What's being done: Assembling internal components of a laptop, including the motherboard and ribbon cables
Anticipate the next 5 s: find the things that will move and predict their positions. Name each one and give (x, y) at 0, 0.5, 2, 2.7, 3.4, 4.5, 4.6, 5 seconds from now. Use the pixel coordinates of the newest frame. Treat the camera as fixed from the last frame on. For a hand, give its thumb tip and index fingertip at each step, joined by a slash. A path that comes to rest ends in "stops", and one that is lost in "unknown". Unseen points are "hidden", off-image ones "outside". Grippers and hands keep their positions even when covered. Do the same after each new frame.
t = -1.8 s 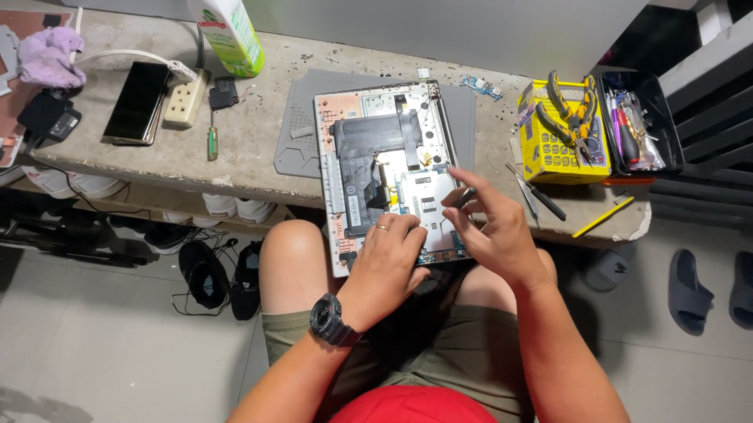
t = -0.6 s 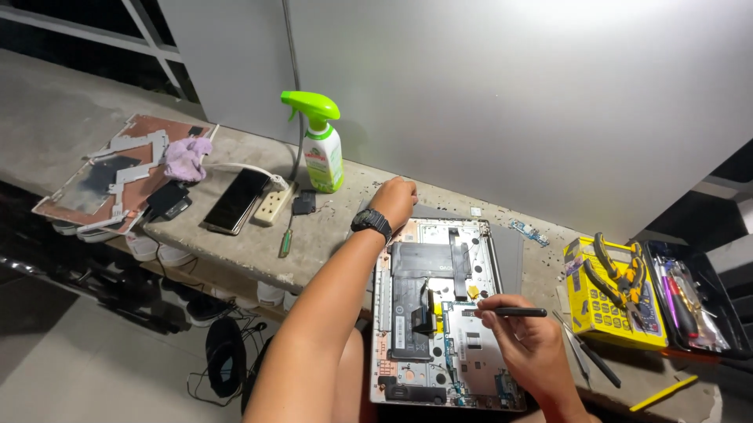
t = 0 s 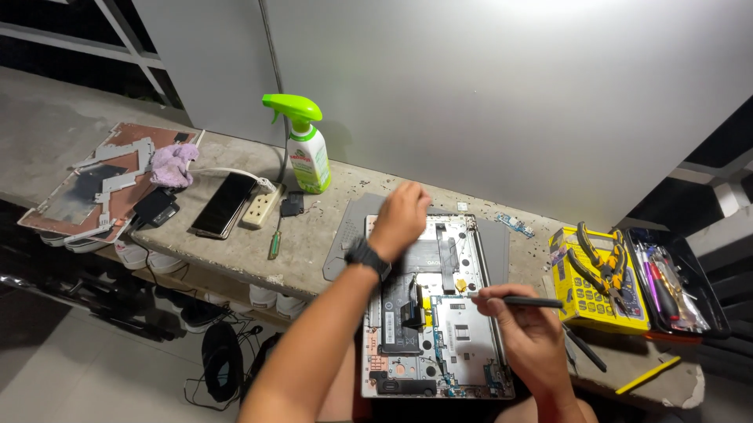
black precision screwdriver: (518, 302) (534, 316) (541, 324) (490, 334) (483, 336) (479, 340) stops
tiny screw: hidden (465, 305) (475, 324) (454, 356) hidden hidden hidden hidden
left hand: (427, 197)/(425, 209) (455, 308)/(461, 314) (439, 313)/(448, 319) (458, 397)/(447, 360) (453, 338)/(457, 324) (471, 359)/(479, 318) (463, 389)/(465, 338) (444, 381)/(457, 356)
right hand: (491, 303)/(485, 294) (496, 314)/(502, 310) (501, 322)/(509, 318) (476, 343)/(473, 337) (476, 344)/(471, 339) (480, 334)/(474, 319) (481, 334)/(471, 317) (476, 336)/(461, 318)

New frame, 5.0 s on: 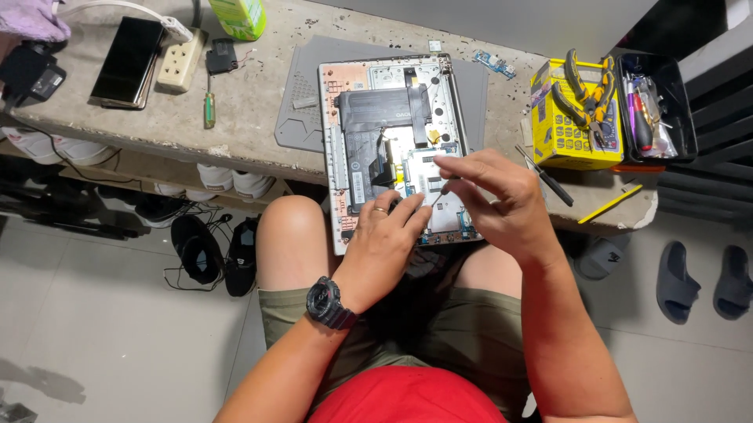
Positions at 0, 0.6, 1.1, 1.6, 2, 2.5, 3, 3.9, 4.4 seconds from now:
black precision screwdriver: (447, 190) (448, 185) (453, 181) (481, 165) (499, 158) (505, 153) (507, 157) (527, 142) (532, 148)
left hand: (415, 236)/(428, 210) (414, 225)/(428, 211) (415, 229)/(428, 212) (393, 74)/(398, 65) (389, 43)/(391, 53) (386, 37)/(387, 49) (386, 19)/(386, 18) (458, 149)/(451, 140) (450, 148)/(447, 142)
right hand: (447, 183)/(432, 162) (445, 183)/(438, 155) (442, 192)/(441, 149) (465, 173)/(464, 162) (482, 167)/(481, 154) (487, 161)/(489, 147) (488, 166)/(491, 149) (496, 141)/(506, 136) (499, 146)/(510, 142)

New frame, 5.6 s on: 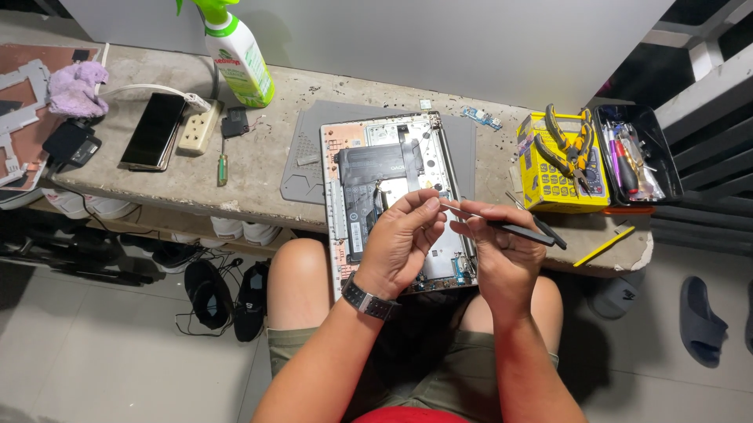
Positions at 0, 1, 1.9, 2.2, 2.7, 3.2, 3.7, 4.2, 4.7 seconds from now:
black precision screwdriver: (504, 226) (501, 234) (516, 218) (526, 210) (525, 209) (514, 207) (504, 214) (492, 224) (486, 229)
tiny screw: (441, 202) (446, 203) (453, 203) (459, 200) (461, 217) (458, 227) (457, 239) (457, 253) (455, 256)
left hand: (433, 199)/(435, 194) (435, 197)/(439, 194) (444, 199)/(450, 196) (431, 201)/(445, 199) (373, 215)/(381, 212) (410, 241)/(414, 240) (411, 245)/(418, 243) (414, 248)/(422, 245) (419, 246)/(427, 243)
right hand: (473, 218)/(485, 217) (469, 218)/(476, 221) (480, 209)/(491, 208) (494, 203)/(505, 200) (497, 210)/(502, 203) (489, 213)/(489, 204) (481, 222)/(481, 211) (474, 239)/(472, 225) (468, 242)/(464, 230)

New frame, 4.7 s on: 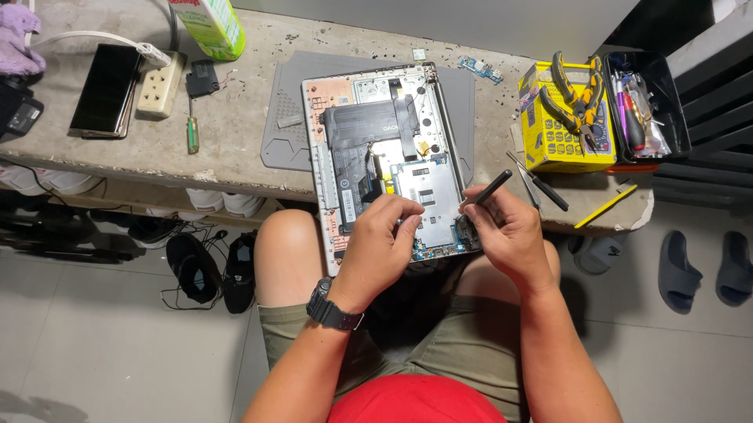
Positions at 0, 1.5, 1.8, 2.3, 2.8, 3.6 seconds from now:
black precision screwdriver: (486, 193) (478, 207) (477, 206) (477, 205) (472, 208) (488, 174)
left hand: (416, 213)/(424, 209) (437, 215)/(459, 196) (437, 225)/(446, 205) (443, 244)/(449, 219) (440, 238)/(447, 220) (419, 252)/(420, 231)
right hand: (467, 207)/(463, 195) (480, 201)/(477, 184) (479, 197)/(476, 182) (485, 193)/(475, 174) (474, 196)/(470, 178) (492, 182)/(499, 189)

